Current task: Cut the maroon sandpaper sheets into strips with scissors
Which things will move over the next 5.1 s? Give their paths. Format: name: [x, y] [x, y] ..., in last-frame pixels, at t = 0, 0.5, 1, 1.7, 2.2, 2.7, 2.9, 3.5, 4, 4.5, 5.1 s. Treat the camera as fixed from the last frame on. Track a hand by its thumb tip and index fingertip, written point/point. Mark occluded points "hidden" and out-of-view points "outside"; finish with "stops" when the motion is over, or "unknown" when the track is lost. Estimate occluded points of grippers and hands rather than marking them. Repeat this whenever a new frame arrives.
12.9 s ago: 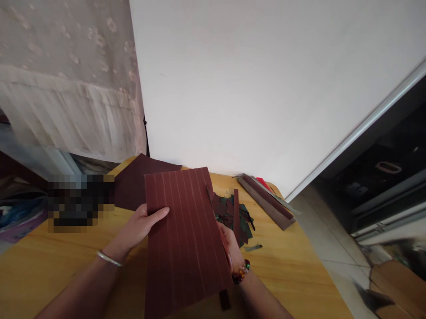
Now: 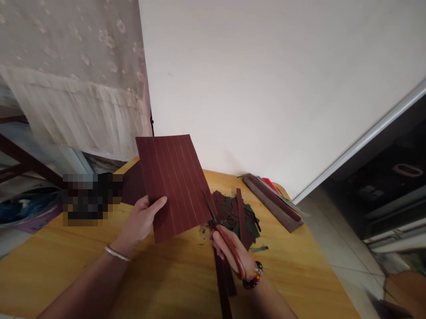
lined maroon sandpaper sheet: [173, 186] [173, 184] [175, 187] [176, 187] [175, 188] [173, 188] [173, 192] [173, 195] [175, 196] [172, 194] [177, 203]
left hand: [170, 196]/[168, 194] [172, 198]/[171, 198] [172, 198]/[172, 198] [171, 198]/[172, 198] [172, 198]/[173, 198] [168, 196]/[163, 193] [169, 192]/[166, 191] [172, 199]/[167, 200] [174, 201]/[170, 199] [170, 200]/[168, 202] [176, 203]/[171, 200]
right hand: [212, 233]/[211, 239] [212, 233]/[210, 240] [211, 233]/[210, 242] [209, 231]/[210, 243] [207, 231]/[212, 245] [204, 234]/[212, 245] [205, 233]/[213, 245] [215, 231]/[207, 248] [211, 235]/[211, 244] [214, 231]/[214, 243] [213, 230]/[217, 252]

